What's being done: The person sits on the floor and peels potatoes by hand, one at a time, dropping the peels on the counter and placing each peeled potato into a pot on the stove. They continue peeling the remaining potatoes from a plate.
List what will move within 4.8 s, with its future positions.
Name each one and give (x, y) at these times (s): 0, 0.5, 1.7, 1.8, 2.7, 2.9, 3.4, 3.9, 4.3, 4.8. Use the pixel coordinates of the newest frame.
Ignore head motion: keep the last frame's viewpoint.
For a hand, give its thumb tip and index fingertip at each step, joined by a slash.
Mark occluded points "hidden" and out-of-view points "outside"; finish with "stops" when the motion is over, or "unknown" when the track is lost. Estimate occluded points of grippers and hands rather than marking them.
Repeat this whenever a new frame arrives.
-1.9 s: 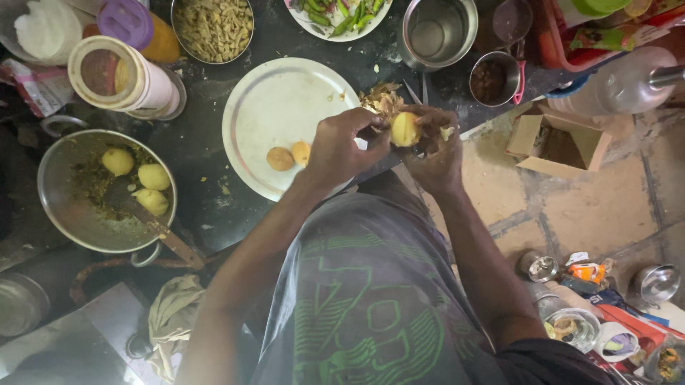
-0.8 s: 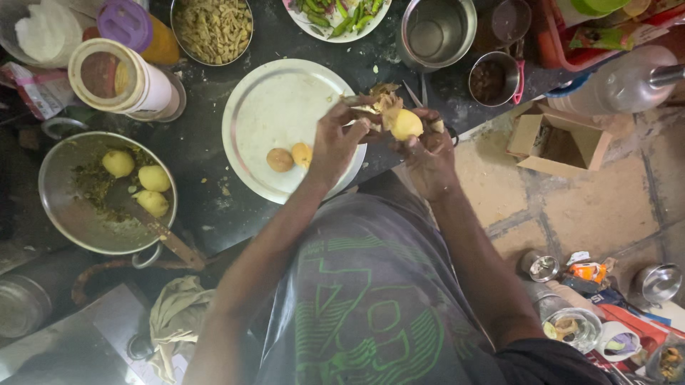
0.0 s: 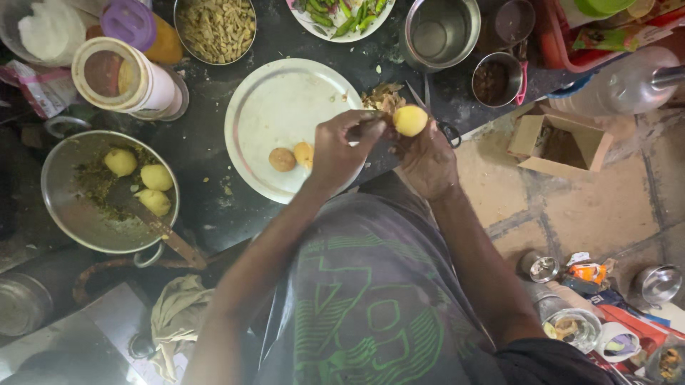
peeled yellow potato: (410, 120) (401, 126) (415, 131) (415, 131) (432, 134) (450, 130) (465, 118) (420, 102) (371, 96) (97, 168)
left hand: (379, 126)/(378, 115) (385, 134)/(378, 118) (402, 140)/(398, 126) (404, 142)/(399, 128) (381, 116)/(380, 114) (381, 111)/(386, 100) (391, 102)/(403, 80) (404, 105)/(402, 96) (372, 105)/(369, 92) (341, 99)/(342, 93)
right hand: (436, 121)/(406, 108) (426, 123)/(399, 108) (442, 119)/(418, 113) (442, 119)/(418, 113) (450, 134)/(440, 115) (469, 131)/(463, 111) (487, 106)/(470, 88) (430, 93)/(411, 74) (369, 107)/(351, 88) (142, 161)/(118, 144)

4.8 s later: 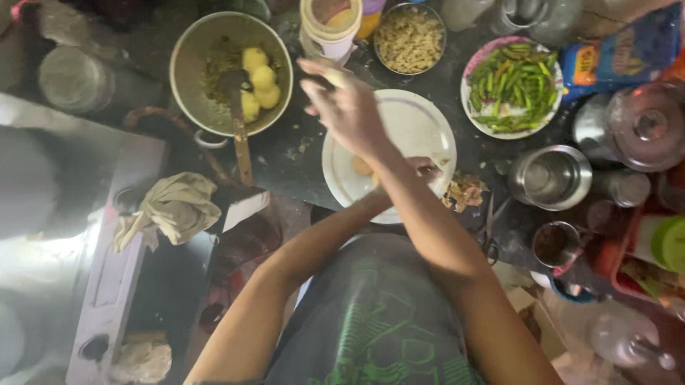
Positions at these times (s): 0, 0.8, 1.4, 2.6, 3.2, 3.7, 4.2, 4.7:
pile of potato peels: (463, 194) (454, 195) (491, 179) (452, 216) (371, 226) (185, 334) hidden hidden
left hand: (450, 168)/(450, 164) (447, 197)/(464, 171) (452, 200)/(462, 182) (424, 230)/(432, 214) (360, 201)/(373, 201) (153, 344)/(167, 336) outside outside
right hand: (307, 87)/(303, 62) (448, 197)/(463, 169) (489, 180)/(490, 165) (457, 218)/(450, 210) (363, 235)/(355, 222) (271, 290)/(259, 280) (317, 262)/(311, 253) (381, 221)/(379, 211)

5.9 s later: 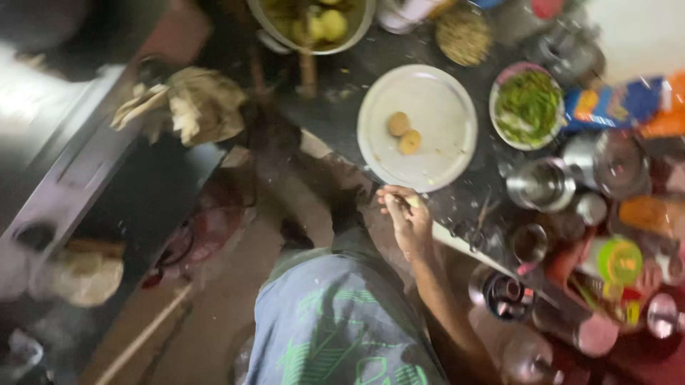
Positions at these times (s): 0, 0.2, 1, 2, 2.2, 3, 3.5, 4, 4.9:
small brownish potato: (398, 124) (398, 124) (395, 126) (431, 152) (434, 151) (385, 136) (368, 126) (389, 128) (449, 154)
small orange-tan potato: (410, 141) (410, 141) (409, 145) (430, 129) stops
right hand: (390, 198)/(388, 189) (396, 200)/(394, 192) (408, 146)/(419, 124) (431, 159)/(446, 146) (430, 164)/(450, 147) (426, 47)/(414, 30) outside outside (433, 163)/(468, 142)

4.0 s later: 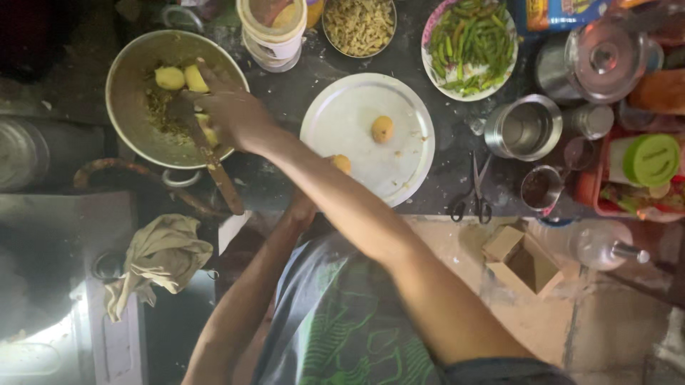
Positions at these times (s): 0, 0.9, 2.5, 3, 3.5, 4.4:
small brownish potato: (339, 165) (417, 176) hidden hidden (413, 177) (418, 181)
left hand: (336, 175)/(339, 158) (392, 186)/(391, 174) unknown
right hand: (191, 111)/(173, 94) (394, 193)/(417, 161) (404, 144)/(415, 120) (411, 156)/(422, 132) (392, 189)/(416, 162) (395, 192)/(416, 162)

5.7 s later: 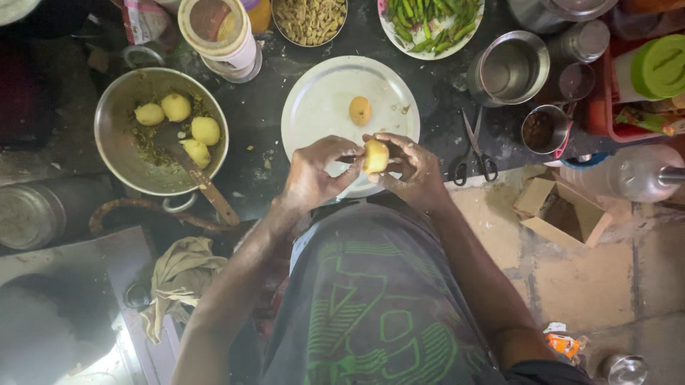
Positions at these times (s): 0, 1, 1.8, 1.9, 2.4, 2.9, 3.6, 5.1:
left hand: (358, 161)/(358, 150) (359, 158)/(363, 146) (356, 152)/(354, 150) (353, 151)/(351, 149) (366, 165)/(357, 156) (363, 167)/(360, 155) (360, 167)/(358, 155) (346, 148)/(352, 146)
right hand: (372, 177)/(378, 136) (375, 170)/(372, 135) (384, 174)/(387, 146) (386, 170)/(387, 144) (372, 181)/(385, 148) (379, 173)/(390, 144) (386, 167)/(384, 144) (392, 152)/(386, 132)

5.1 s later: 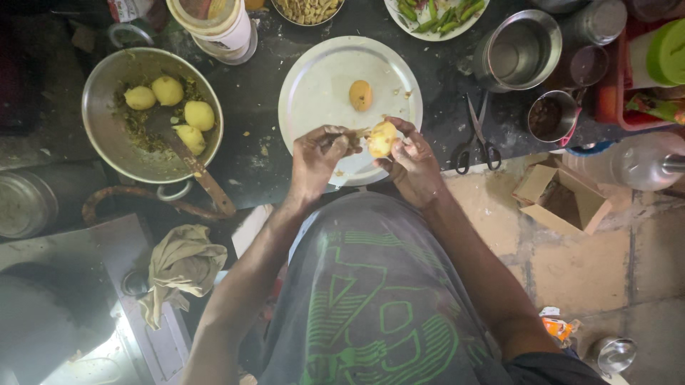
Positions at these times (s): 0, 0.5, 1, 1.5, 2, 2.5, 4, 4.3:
small brownish potato: (382, 140) (376, 146) (377, 151) (380, 147) (379, 146) (383, 146) (363, 130) (359, 133)
scraps of potato skin: (353, 136) hidden hidden hidden hidden (352, 134) (417, 110) (407, 116)
left hand: (346, 136)/(353, 134) (361, 157)/(353, 144) (363, 159)/(359, 154) (366, 162)/(360, 143) (365, 152)/(358, 139) (348, 133)/(352, 131) (367, 140)/(373, 133) (358, 148)/(355, 137)
right hand: (395, 141)/(389, 119) (379, 153)/(384, 131) (370, 170)/(377, 132) (373, 166)/(378, 125) (374, 163)/(378, 125) (382, 162)/(384, 126) (426, 118)/(418, 105) (429, 108)/(420, 95)

